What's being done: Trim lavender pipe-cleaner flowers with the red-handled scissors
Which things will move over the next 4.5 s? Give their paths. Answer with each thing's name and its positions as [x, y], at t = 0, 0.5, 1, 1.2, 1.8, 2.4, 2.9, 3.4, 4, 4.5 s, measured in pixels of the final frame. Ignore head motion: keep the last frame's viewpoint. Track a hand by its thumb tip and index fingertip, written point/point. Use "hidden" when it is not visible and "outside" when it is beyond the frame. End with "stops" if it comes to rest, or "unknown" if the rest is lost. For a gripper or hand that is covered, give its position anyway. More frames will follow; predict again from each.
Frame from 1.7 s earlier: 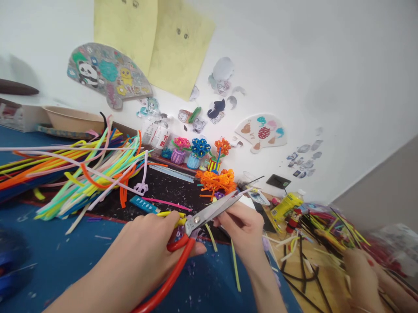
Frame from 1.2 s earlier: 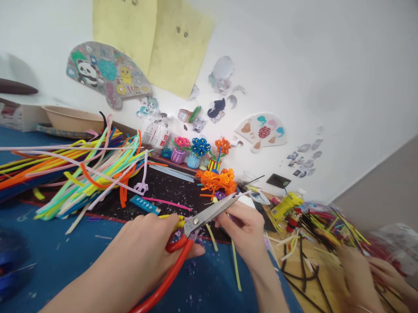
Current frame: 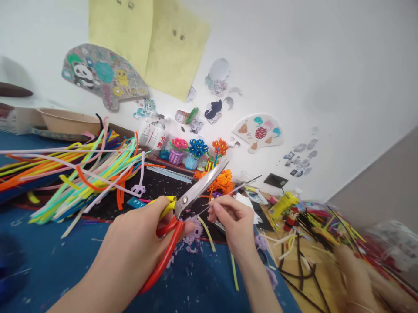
red-handled scissors: [180, 207] [180, 213] [176, 214] [175, 213] [173, 212] [172, 210] [174, 211] [156, 211] [187, 227] [187, 226]
lavender pipe-cleaner flower with thin stem: [193, 230] [190, 236] [180, 254] [181, 256] [178, 257] [172, 260] [168, 267] [188, 219] [187, 209] [187, 210]
left hand: [183, 222]/[165, 230] [187, 221]/[175, 223] [198, 231]/[182, 230] [198, 234]/[180, 232] [199, 231]/[181, 232] [194, 233]/[181, 232] [197, 233]/[182, 239] [180, 209]/[162, 227] [176, 234]/[172, 239] [180, 230]/[171, 242]
right hand: [212, 206]/[210, 206] [209, 208]/[208, 208] [195, 215]/[196, 219] [201, 210]/[202, 213] [216, 203]/[213, 213] [190, 231]/[190, 234] [191, 232]/[191, 236] [208, 207]/[209, 214] [209, 211]/[208, 217] [209, 211]/[206, 218]

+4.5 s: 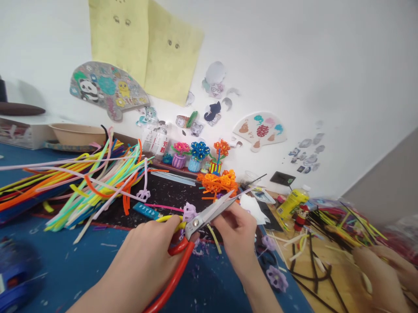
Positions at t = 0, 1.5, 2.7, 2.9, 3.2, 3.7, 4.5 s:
red-handled scissors: [191, 229] [192, 228] [189, 229] [188, 229] [189, 229] [180, 219] [163, 201]
lavender pipe-cleaner flower with thin stem: [189, 212] [189, 205] [188, 211] [189, 211] [189, 211] [196, 231] [184, 278]
left hand: [184, 233]/[176, 245] [193, 239]/[179, 233] [190, 241]/[174, 235] [190, 240]/[174, 235] [190, 241]/[173, 243] unknown
right hand: [211, 213]/[209, 220] [212, 211]/[207, 208] [213, 218]/[211, 220] [212, 217]/[212, 220] [212, 213]/[212, 215] [212, 212]/[214, 218] [181, 241]/[181, 248]

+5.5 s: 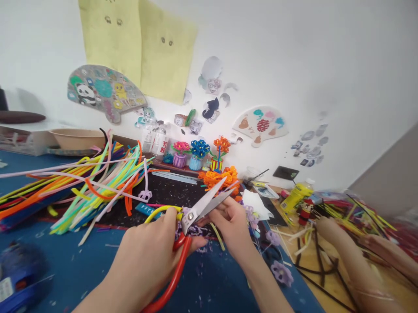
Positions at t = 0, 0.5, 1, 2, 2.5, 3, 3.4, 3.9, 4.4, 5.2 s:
lavender pipe-cleaner flower with thin stem: [185, 214] [187, 213] [189, 213] [185, 214] [185, 219] [186, 223] [183, 230] stops
left hand: [188, 230]/[174, 233] [194, 233]/[177, 237] [196, 237]/[180, 231] [196, 239]/[181, 230] [195, 235]/[177, 234] [191, 233]/[179, 236] [194, 233]/[178, 232] [196, 236]/[179, 234] [193, 233]/[178, 237] [194, 240]/[177, 232]
right hand: [208, 206]/[209, 211] [207, 210]/[206, 211] [206, 210]/[210, 214] [204, 211]/[203, 215] [202, 212]/[199, 220] [202, 214]/[198, 220] [205, 211]/[203, 216] [200, 216]/[197, 221] [200, 219]/[195, 225] [204, 217]/[200, 224]

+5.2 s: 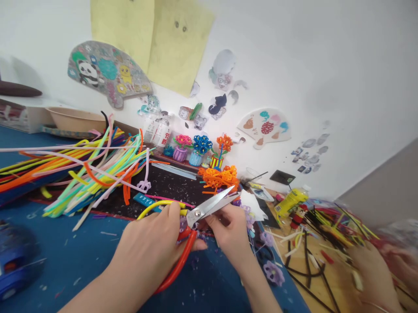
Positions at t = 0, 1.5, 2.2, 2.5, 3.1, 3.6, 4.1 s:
lavender pipe-cleaner flower with thin stem: [184, 223] [193, 221] [194, 219] [192, 219] stops
left hand: [192, 234]/[175, 225] [187, 225]/[171, 230] [186, 226]/[178, 229] [185, 225]/[177, 231] [185, 226]/[179, 232] [186, 230]/[179, 235] [189, 227]/[181, 233]
right hand: [204, 212]/[200, 218] [204, 207]/[203, 212] [198, 213]/[194, 221] [197, 215]/[190, 224] [199, 215]/[190, 220] [197, 217]/[189, 224] [198, 217]/[191, 225]

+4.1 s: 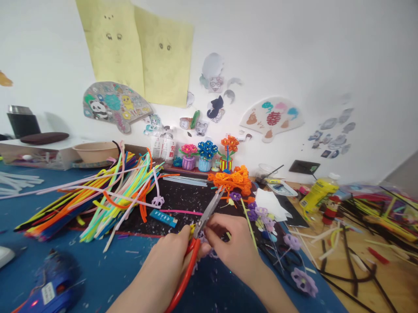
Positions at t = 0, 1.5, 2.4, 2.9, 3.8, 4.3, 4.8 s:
red-handled scissors: [197, 230] [154, 211] [177, 214] [184, 222] [186, 226] [180, 216] [184, 222]
lavender pipe-cleaner flower with thin stem: [202, 236] [220, 258] [234, 209] [241, 209] stops
left hand: [202, 240]/[196, 246] [188, 214]/[173, 220] [180, 223]/[168, 223] [189, 232]/[174, 228] [191, 236]/[170, 239] [186, 228]/[175, 218] [187, 234]/[176, 227]
right hand: [208, 230]/[202, 239] [199, 235]/[200, 243] [241, 209]/[236, 220] [254, 208]/[242, 214] [258, 206]/[247, 213] [256, 208]/[243, 212] [255, 207]/[242, 213]

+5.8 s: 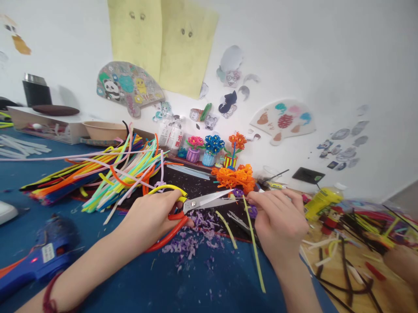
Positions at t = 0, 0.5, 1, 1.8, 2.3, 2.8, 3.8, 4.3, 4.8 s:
red-handled scissors: [187, 206] [187, 207] [182, 197] [187, 207] [188, 208] [178, 193] [183, 200] stops
lavender pipe-cleaner flower with thin stem: [249, 198] [249, 199] [246, 197] [244, 197] [246, 198] [238, 198] [242, 198] stops
left hand: [188, 217]/[179, 208] [190, 219]/[174, 215] [184, 208]/[174, 201] [190, 218]/[174, 216] [186, 220]/[172, 219] [181, 204]/[171, 209] [184, 209]/[174, 196] [183, 208]/[174, 199] [185, 213]/[177, 201]
right hand: [265, 198]/[248, 201] [268, 199]/[250, 200] [258, 197]/[245, 200] [259, 197]/[246, 202] [261, 198]/[247, 202] [249, 199]/[237, 202] [263, 202]/[243, 199] [265, 200]/[246, 200] [265, 199]/[246, 201]

